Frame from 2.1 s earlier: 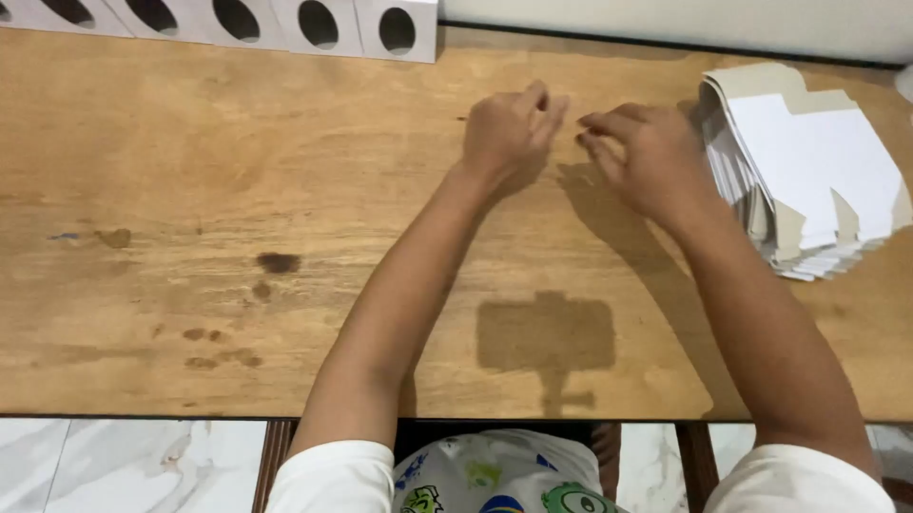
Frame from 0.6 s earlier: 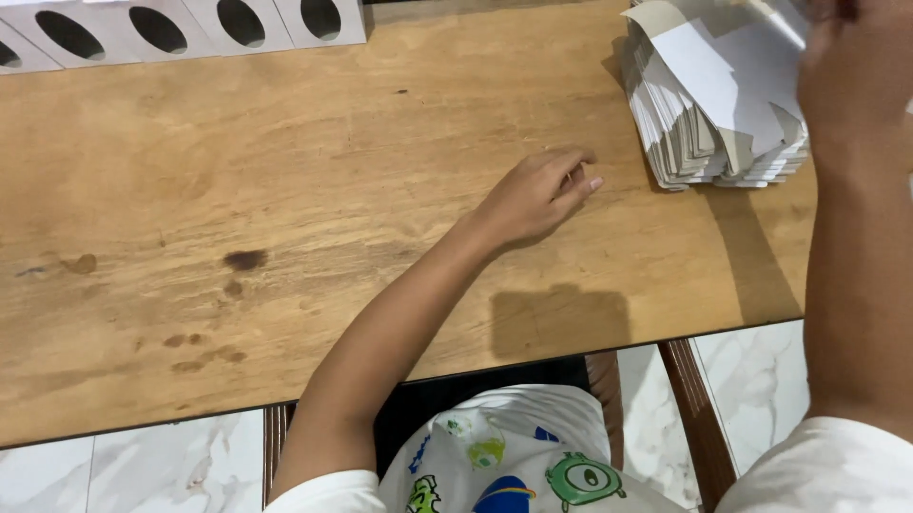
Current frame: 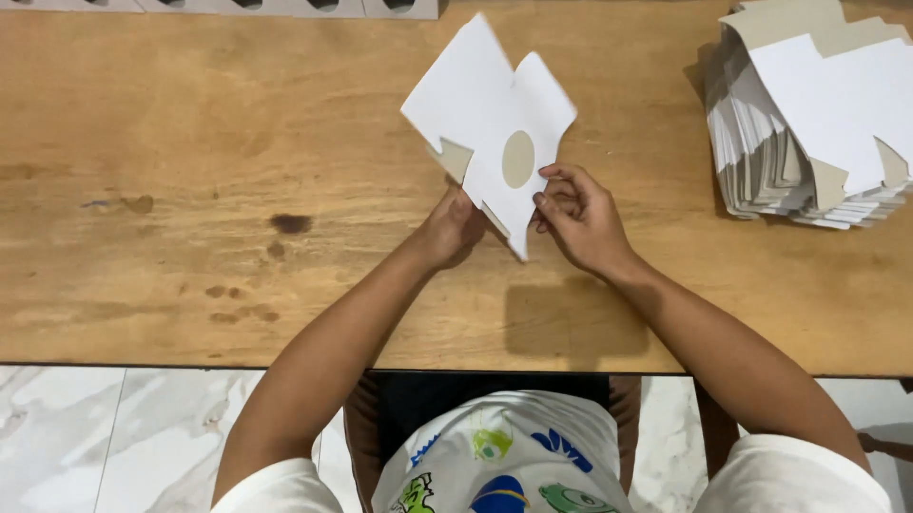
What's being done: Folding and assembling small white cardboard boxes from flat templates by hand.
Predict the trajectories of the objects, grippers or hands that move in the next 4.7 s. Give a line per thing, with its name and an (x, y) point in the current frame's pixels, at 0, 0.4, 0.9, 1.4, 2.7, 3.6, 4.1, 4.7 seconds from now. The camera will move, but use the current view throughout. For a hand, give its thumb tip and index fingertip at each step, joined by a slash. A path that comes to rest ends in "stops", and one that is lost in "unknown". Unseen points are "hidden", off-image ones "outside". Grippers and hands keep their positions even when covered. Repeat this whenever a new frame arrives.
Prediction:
white cardboard box template with oval window: (492, 128) (549, 118) (570, 189) (569, 199) (517, 214) (516, 231) stops
left hand: (474, 187)/(508, 150) (549, 243)/(525, 150) (512, 210)/(525, 187) (537, 217)/(531, 178) (495, 177)/(488, 146) (542, 252)/(541, 204) stops
right hand: (537, 201)/(541, 174) (536, 220)/(526, 177) (583, 225)/(670, 115) (561, 217)/(628, 127) (558, 200)/(553, 179) (576, 228)/(562, 214) (579, 254)/(563, 218) (574, 281)/(562, 216)

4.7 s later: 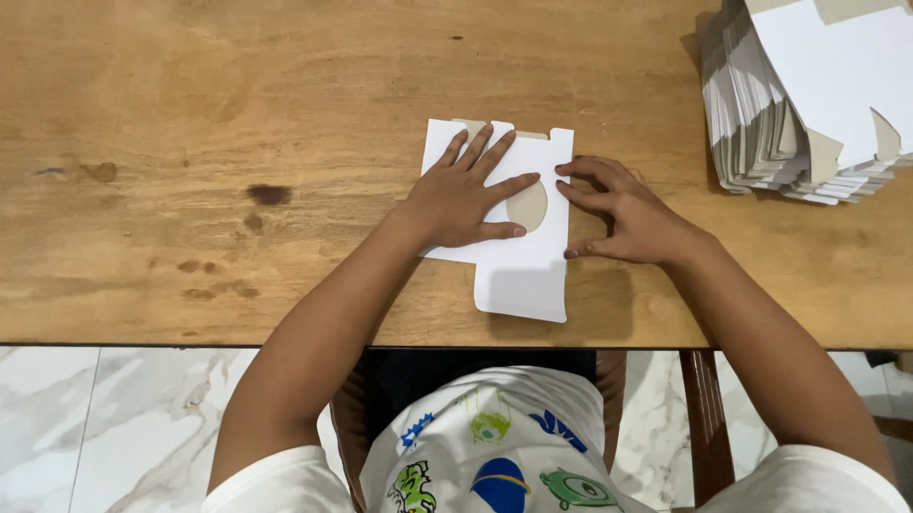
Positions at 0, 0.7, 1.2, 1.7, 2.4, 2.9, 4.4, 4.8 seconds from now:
white cardboard box template with oval window: (506, 207) (540, 181) (547, 145) (550, 115) (543, 137) (548, 181) (560, 149) (552, 144)
left hand: (527, 232)/(532, 180) (457, 134)/(515, 129) (552, 242)/(553, 173) (508, 151)/(471, 89) (492, 138)/(439, 64) (528, 206)/(483, 141) (539, 206)/(535, 197) (542, 207)/(535, 205)
right hand: (564, 257)/(553, 190) (623, 198)/(599, 167) (559, 186)/(598, 106) (587, 177)/(649, 92) (618, 132)/(654, 81) (617, 222)/(575, 134) (598, 177)/(600, 170) (603, 162)/(596, 173)

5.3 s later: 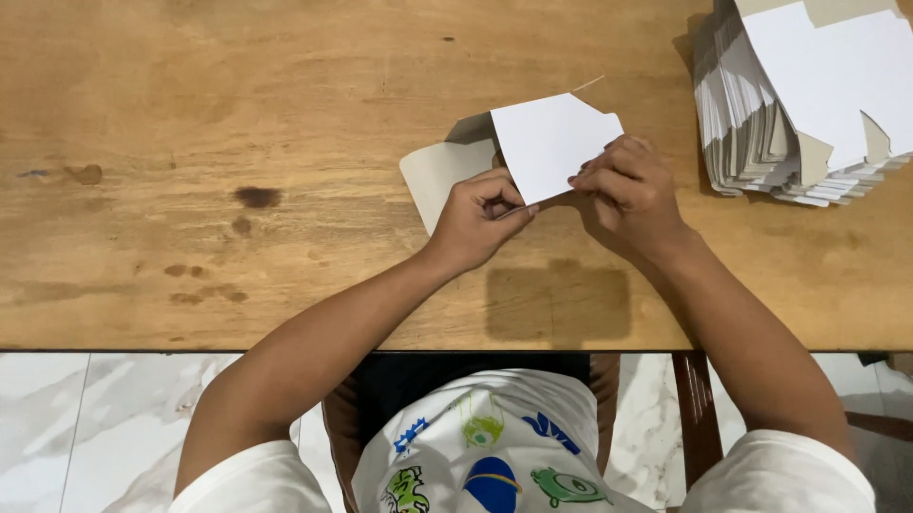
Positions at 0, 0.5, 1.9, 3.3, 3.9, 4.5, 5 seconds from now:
white cardboard box template with oval window: (542, 150) (541, 146) (536, 153) (512, 169) (512, 166) (544, 165) (615, 117)
left hand: (537, 210)/(528, 208) (540, 209)/(531, 210) (540, 203)/(544, 214) (520, 202)/(549, 182) (529, 205)/(550, 202) (484, 169)/(493, 160) (490, 257)/(492, 217)
right hand: (583, 172)/(580, 188) (542, 188)/(548, 194) (590, 170)/(590, 172) (574, 177)/(575, 191) (554, 202)/(543, 209) (611, 215)/(609, 128) (650, 129)/(734, 92)

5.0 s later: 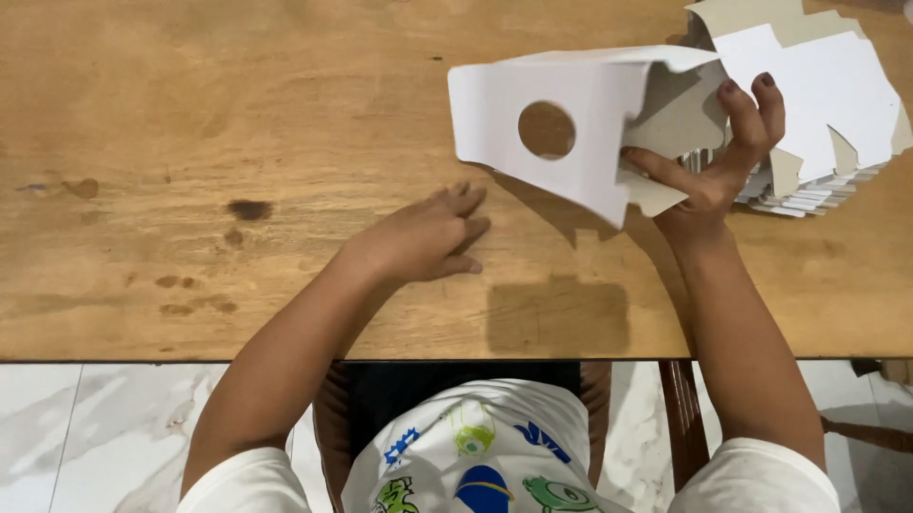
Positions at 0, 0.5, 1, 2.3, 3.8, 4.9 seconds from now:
white cardboard box template with oval window: (592, 131) (572, 159) (560, 80) (545, 122) (544, 81) (548, 67)
left hand: (476, 267)/(479, 228) (536, 238)/(621, 42) (546, 93)/outside outside (540, 119)/(530, 79) (558, 162)/(507, 89)
right hand: (627, 142)/(701, 107) (608, 152)/(610, 159) outside (580, 74)/(589, 29) (608, 65)/(621, 59) (583, 60)/(569, 94)

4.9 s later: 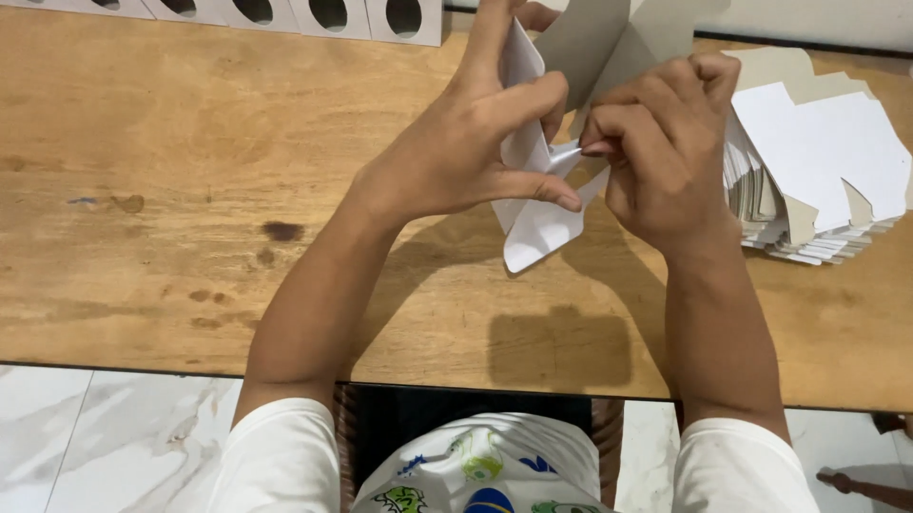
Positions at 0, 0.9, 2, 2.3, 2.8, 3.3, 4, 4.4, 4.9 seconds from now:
white cardboard box template with oval window: (585, 114) (592, 108) (596, 96) (604, 81) (591, 79) (594, 109) (626, 64) (611, 68) (572, 62)
left hand: (591, 200)/(546, 132) (580, 152)/(541, 128) (589, 170)/(561, 165) (594, 130)/(539, 136) (573, 114)/(514, 129) (530, 142)/(514, 134) (565, 58)/(526, 30) (569, 70)/(531, 13) (580, 81)/(531, 23)
right hand: (617, 109)/(601, 139) (614, 105)/(616, 121) (610, 119)/(599, 147) (605, 115)/(620, 129) (601, 102)/(632, 113) (733, 96)/(719, 103) (652, 84)/outside (615, 89)/(676, 30) (569, 120)/(618, 34)

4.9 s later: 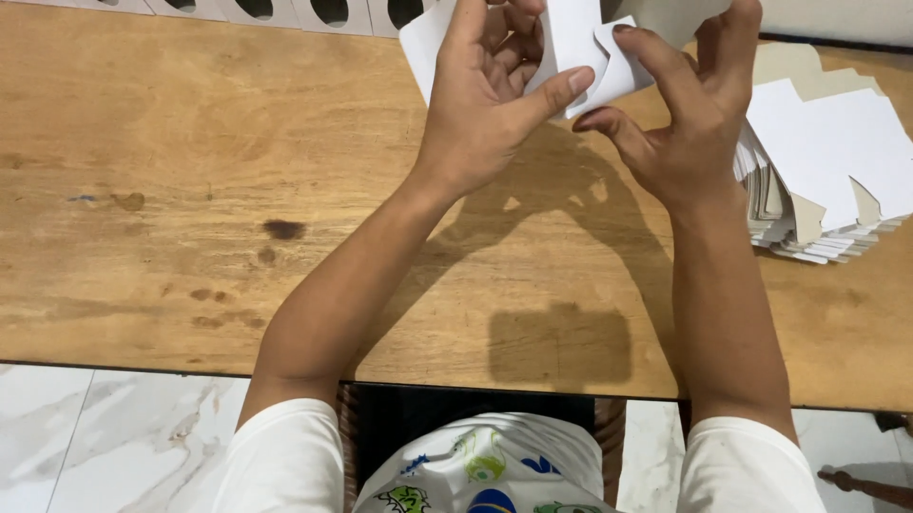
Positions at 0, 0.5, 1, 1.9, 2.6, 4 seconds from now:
white cardboard box template with oval window: (578, 57) (585, 51) (581, 66) (586, 76) (579, 79) (579, 63)
left hand: (586, 76)/(536, 16) (597, 89)/(562, 19) (606, 134)/(612, 74) (604, 140)/(612, 85) (606, 150)/(603, 83) (596, 148)/(586, 97)
right hand: (574, 116)/(624, 28) (609, 91)/(611, 37) (705, 50)/(688, 59) (692, 69)/(662, 92) (615, 110)/(618, 108) (710, 55)/(672, 78)

